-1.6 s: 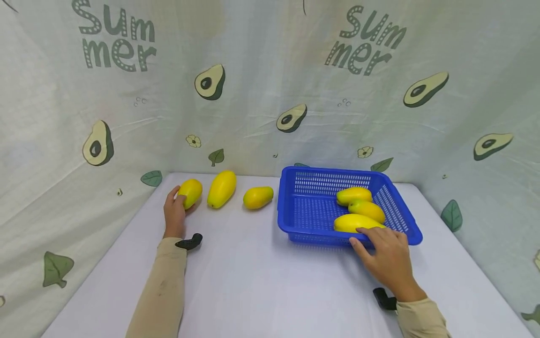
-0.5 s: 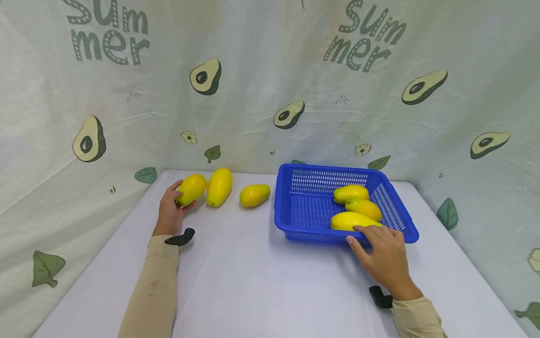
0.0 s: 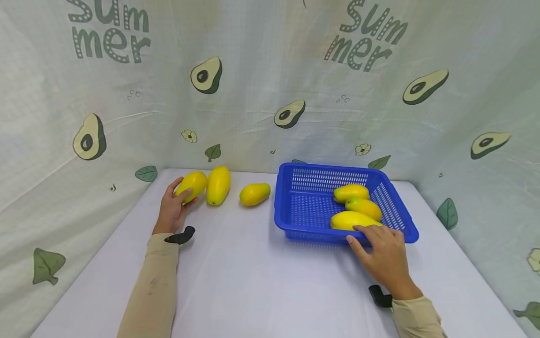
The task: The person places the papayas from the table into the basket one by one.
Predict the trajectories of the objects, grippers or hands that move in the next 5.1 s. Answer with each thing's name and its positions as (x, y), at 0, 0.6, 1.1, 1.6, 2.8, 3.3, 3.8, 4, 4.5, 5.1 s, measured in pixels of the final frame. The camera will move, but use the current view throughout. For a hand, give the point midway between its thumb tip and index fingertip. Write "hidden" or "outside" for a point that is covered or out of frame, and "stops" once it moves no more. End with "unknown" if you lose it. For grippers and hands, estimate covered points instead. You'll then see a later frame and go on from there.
medium yellow papaya: (192, 186) (194, 179) (202, 177) (206, 179) (226, 165) (238, 162) (248, 156) (252, 155) (262, 154) (280, 153)
left hand: (183, 183) (187, 176) (195, 174) (200, 175) (221, 158) (234, 155) (244, 150) (248, 151) (258, 148) (278, 150)

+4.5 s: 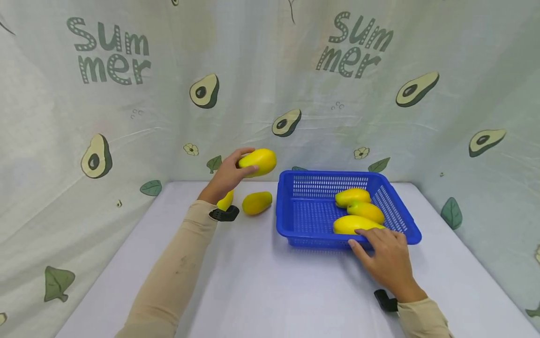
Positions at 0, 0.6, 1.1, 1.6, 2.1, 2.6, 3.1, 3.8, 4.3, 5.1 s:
medium yellow papaya: (257, 162) (274, 161) (289, 168) (299, 172) (305, 177) (309, 183) (316, 191) (309, 226) stops
left hand: (256, 157) (276, 157) (290, 164) (301, 167) (308, 174) (313, 178) (320, 186) (302, 185) (285, 190) (259, 198)

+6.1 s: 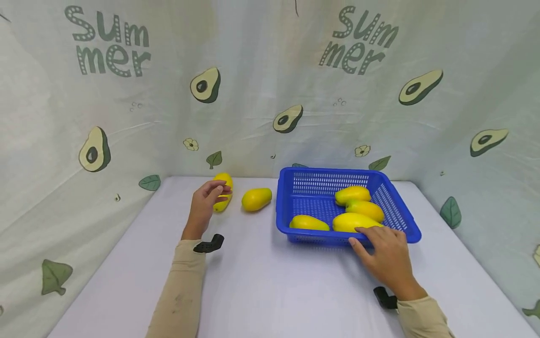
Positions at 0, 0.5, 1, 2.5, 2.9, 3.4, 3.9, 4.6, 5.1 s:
left hand: (223, 185) (206, 187) (201, 192) (213, 194) (214, 192) (215, 193) (214, 195) (208, 194) (204, 194)

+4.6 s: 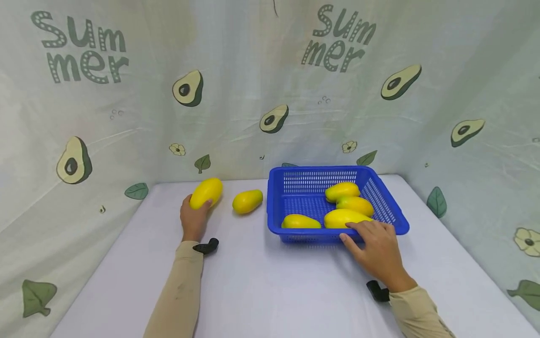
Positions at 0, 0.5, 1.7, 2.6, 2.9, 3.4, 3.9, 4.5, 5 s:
large long yellow papaya: (207, 193) (203, 194) (201, 193) (208, 191) (209, 191) (212, 191) (223, 184) (236, 175) (249, 176)
left hand: (197, 199) (193, 198) (191, 196) (201, 194) (202, 194) (205, 193) (216, 187) (228, 178) (242, 177)

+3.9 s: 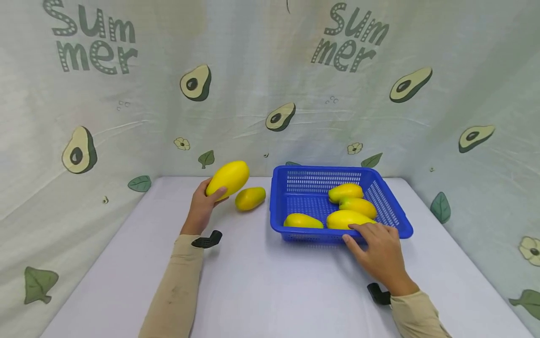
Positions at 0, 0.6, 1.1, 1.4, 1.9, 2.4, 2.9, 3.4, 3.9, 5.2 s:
large long yellow papaya: (228, 180) (241, 172) (254, 174) (256, 171) (265, 169) (269, 164) (291, 164) (308, 170) (313, 173) (312, 204)
left hand: (220, 183) (233, 175) (247, 175) (250, 171) (258, 167) (264, 161) (285, 160) (302, 164) (308, 166) (301, 152)

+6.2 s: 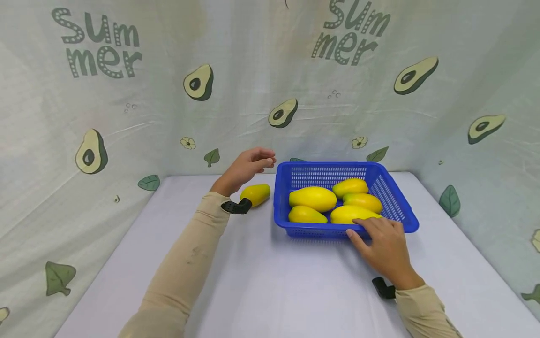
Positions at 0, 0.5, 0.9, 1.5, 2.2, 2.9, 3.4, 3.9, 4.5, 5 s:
small yellow-green papaya: (256, 195) (256, 195) (256, 195) (256, 195) (256, 195) (251, 194) (252, 195) (244, 192) (235, 190) (241, 190)
left hand: (274, 158) (260, 159) (247, 172) (241, 183) (244, 186) (250, 190) (254, 193) (246, 191) (234, 190) (239, 189)

